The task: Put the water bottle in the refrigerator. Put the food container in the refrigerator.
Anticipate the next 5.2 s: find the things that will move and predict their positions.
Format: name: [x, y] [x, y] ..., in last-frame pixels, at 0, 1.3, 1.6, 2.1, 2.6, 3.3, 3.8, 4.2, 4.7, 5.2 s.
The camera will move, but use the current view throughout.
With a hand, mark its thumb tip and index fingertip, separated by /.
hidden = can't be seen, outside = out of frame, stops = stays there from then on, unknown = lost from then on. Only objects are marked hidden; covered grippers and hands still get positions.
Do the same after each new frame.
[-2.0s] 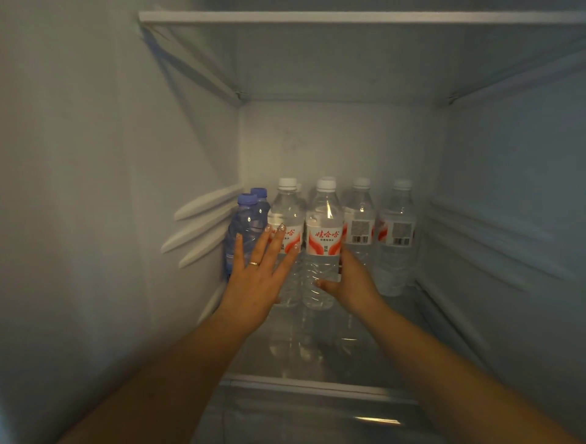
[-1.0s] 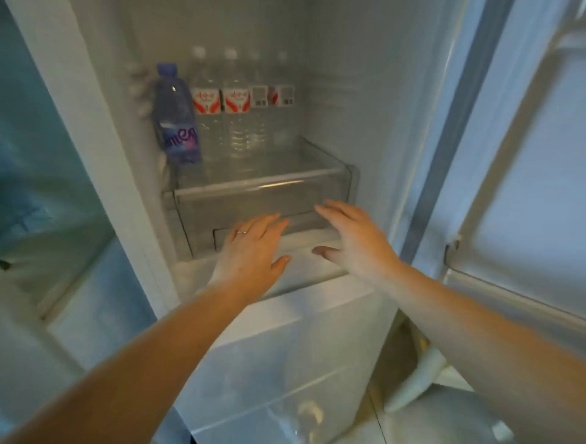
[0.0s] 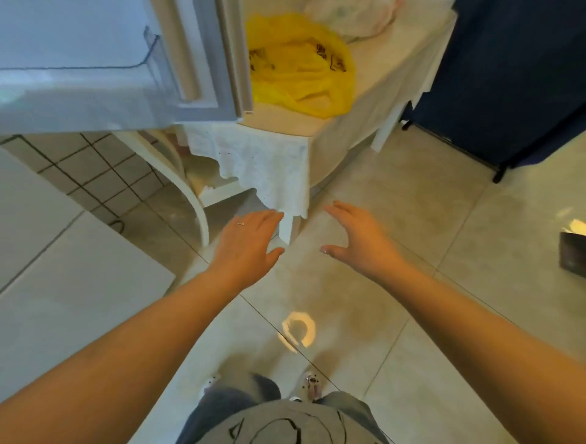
white plastic shopping bag: [353, 16] [353, 16] [353, 16] [351, 14] [356, 16] [360, 11] [347, 26] [343, 30] [353, 16] [354, 6]
left hand: [284, 246]/[280, 209] [403, 32]/[396, 16] outside outside outside outside outside outside outside outside
right hand: [319, 248]/[325, 203] [426, 31]/[425, 11] [411, 1]/outside outside outside outside outside outside outside outside

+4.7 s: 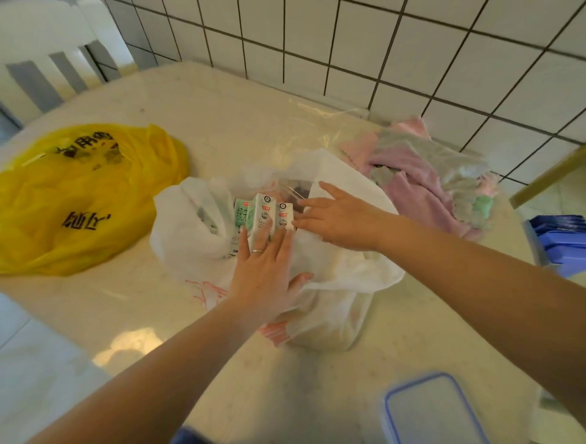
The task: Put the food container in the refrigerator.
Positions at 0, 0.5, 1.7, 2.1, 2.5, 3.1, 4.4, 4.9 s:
white plastic shopping bag: [284, 256] [281, 248] [292, 261] [276, 258] [252, 245] [265, 257] [257, 262] [257, 262]
clear food container of grapes: [295, 191] [295, 191] [295, 191] [295, 191] hidden hidden [313, 195] [305, 189]
left hand: [308, 274]/[285, 239] [322, 287]/[340, 269] [233, 283]/[240, 242] [202, 248]/[208, 210] [196, 177]/[185, 134] [228, 185]/[247, 166] [295, 197]/[320, 166] [288, 198]/[307, 164]
right hand: [327, 232]/[298, 219] [393, 248]/[377, 246] [258, 243]/[246, 231] [224, 220]/[211, 194] [217, 174]/[206, 134] [257, 183]/[251, 161] [309, 212]/[332, 177] [299, 209]/[324, 180]

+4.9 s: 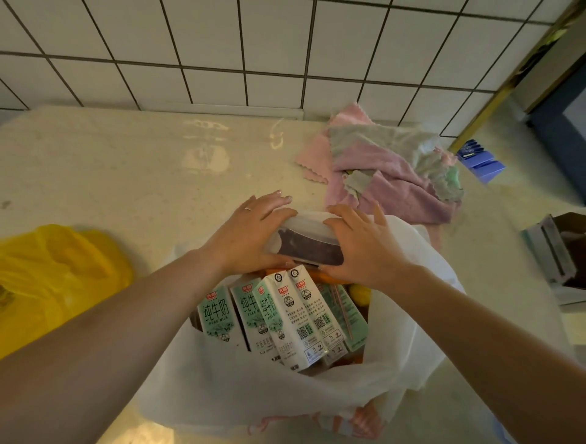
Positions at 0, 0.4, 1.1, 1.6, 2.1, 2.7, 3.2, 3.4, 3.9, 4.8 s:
clear food container of grapes: [309, 241] [305, 251] [228, 388] hidden hidden hidden hidden hidden hidden hidden
left hand: [296, 262]/[295, 210] [297, 285]/[292, 210] [129, 419]/[148, 381] unknown
right hand: [315, 269]/[323, 221] [313, 281]/[321, 218] [301, 370]/[258, 299] unknown

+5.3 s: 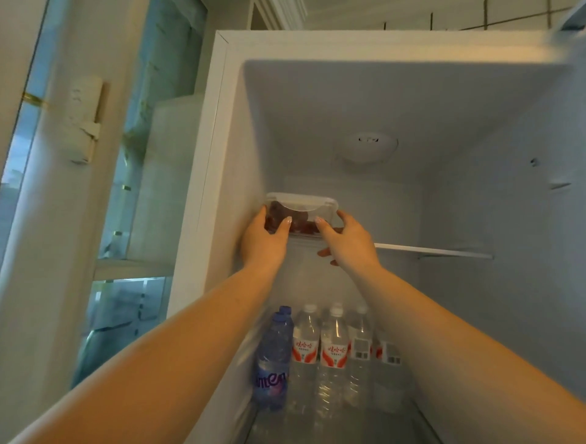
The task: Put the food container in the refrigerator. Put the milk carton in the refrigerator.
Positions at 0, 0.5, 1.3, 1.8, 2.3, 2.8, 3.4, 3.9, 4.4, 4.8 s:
left hand: [288, 216]/[274, 204] [307, 270]/[285, 222] [299, 273]/[285, 223] outside/[290, 368] unknown
right hand: [317, 214]/[333, 205] [317, 280]/[320, 231] [309, 266]/[311, 223] [332, 421]/[331, 349] unknown

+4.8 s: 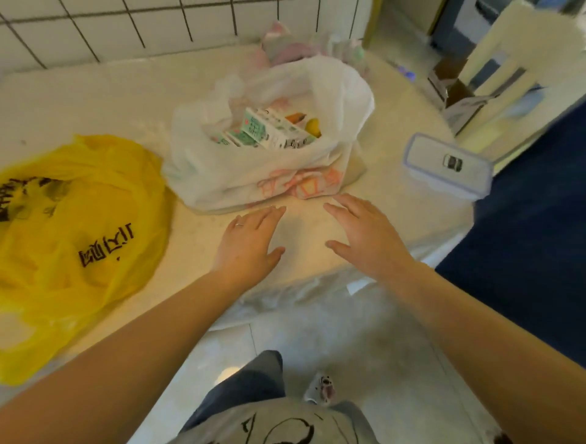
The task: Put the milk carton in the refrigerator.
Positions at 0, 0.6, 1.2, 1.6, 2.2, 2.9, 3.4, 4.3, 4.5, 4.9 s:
pair of white and green milk cartons: [277, 130] [277, 130] [274, 129] [271, 129] [259, 105] [11, 171] hidden hidden hidden hidden
left hand: [284, 245]/[281, 202] [263, 140]/[245, 109] [278, 126]/[256, 110] [273, 128]/[244, 114] [266, 111]/[235, 91] [5, 199]/outside unknown
right hand: [328, 245]/[327, 204] [293, 121]/[285, 95] [286, 125]/[268, 112] [276, 125]/[263, 119] [268, 108]/[257, 81] [33, 164]/outside unknown

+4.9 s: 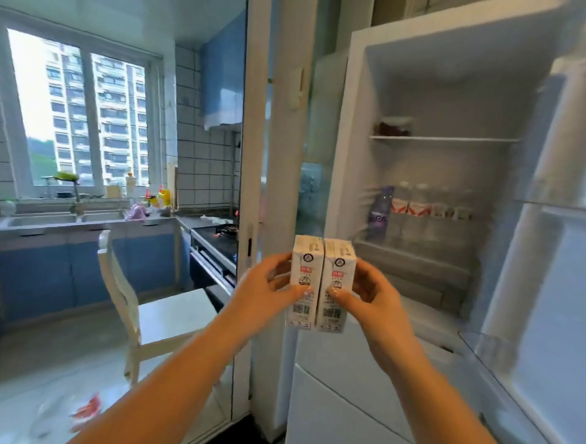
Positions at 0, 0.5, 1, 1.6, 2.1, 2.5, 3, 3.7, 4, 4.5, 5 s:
pair of white and green milk cartons: [321, 284] [368, 232] [386, 218] [384, 223] [384, 222] [380, 218] [376, 217] [373, 219] [373, 219] hidden hidden
left hand: [307, 288]/[302, 256] [363, 232]/[364, 216] [384, 216]/[386, 207] [381, 216]/[383, 213] [382, 223]/[378, 213] [380, 222]/[374, 212] [379, 222]/[370, 210] [379, 240]/[379, 222] [367, 276]/[374, 257] [365, 426]/[395, 413] outside
right hand: [329, 291]/[341, 258] [374, 236]/[384, 219] [390, 222]/[400, 212] [386, 226]/[396, 217] [387, 229]/[395, 216] [382, 225]/[390, 214] [379, 223]/[386, 212] [387, 243]/[398, 225] [376, 282]/[392, 263] outside/[423, 430] unknown

